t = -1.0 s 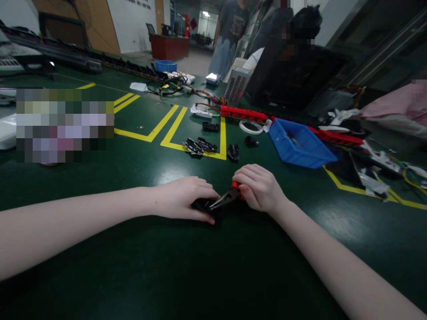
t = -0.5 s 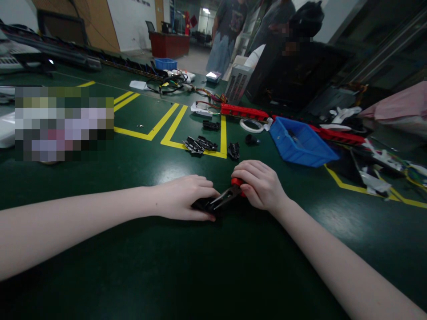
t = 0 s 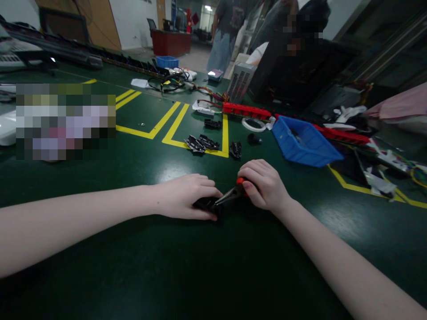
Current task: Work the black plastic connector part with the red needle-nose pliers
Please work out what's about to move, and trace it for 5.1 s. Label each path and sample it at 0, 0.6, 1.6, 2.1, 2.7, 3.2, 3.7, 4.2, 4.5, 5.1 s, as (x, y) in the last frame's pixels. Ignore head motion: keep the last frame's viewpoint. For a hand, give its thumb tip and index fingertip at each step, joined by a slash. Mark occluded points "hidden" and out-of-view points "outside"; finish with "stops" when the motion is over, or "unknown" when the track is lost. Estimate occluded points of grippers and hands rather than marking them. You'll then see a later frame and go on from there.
black plastic connector part: (207, 204) (206, 205) (206, 205) (207, 203) (207, 201) (208, 196) (205, 193) stops
left hand: (214, 218)/(221, 203) (214, 218)/(221, 203) (216, 225)/(222, 202) (216, 221)/(223, 199) (214, 212)/(226, 194) (217, 206)/(221, 187) (214, 201)/(217, 183) (215, 200)/(215, 187) (216, 199)/(216, 186) (218, 201)/(216, 184)
right hand: (241, 181)/(239, 182) (239, 181)/(235, 181) (241, 180)/(236, 185) (240, 181)/(237, 187) (242, 179)/(237, 181) (245, 175)/(239, 178) (241, 175)/(236, 170) (243, 174)/(240, 176) stops

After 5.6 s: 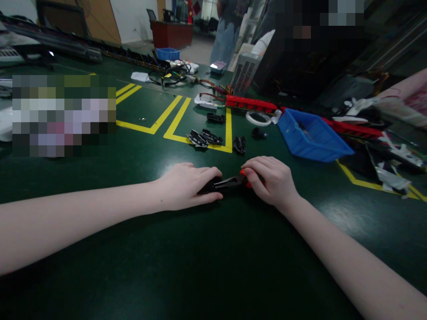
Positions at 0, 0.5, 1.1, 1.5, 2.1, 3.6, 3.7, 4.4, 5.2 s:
left hand: (221, 195)/(220, 178) (222, 193)/(220, 178) (221, 199)/(222, 181) (222, 200)/(223, 185) (219, 198)/(224, 181) (220, 197)/(223, 186) (220, 197)/(223, 186) stops
right hand: (245, 169)/(243, 173) (248, 169)/(244, 173) (241, 176)/(244, 177) (231, 191)/(242, 176) (230, 189)/(243, 180) (230, 188)/(242, 177) (230, 188)/(242, 178) (230, 188)/(246, 182) (231, 189)/(246, 182)

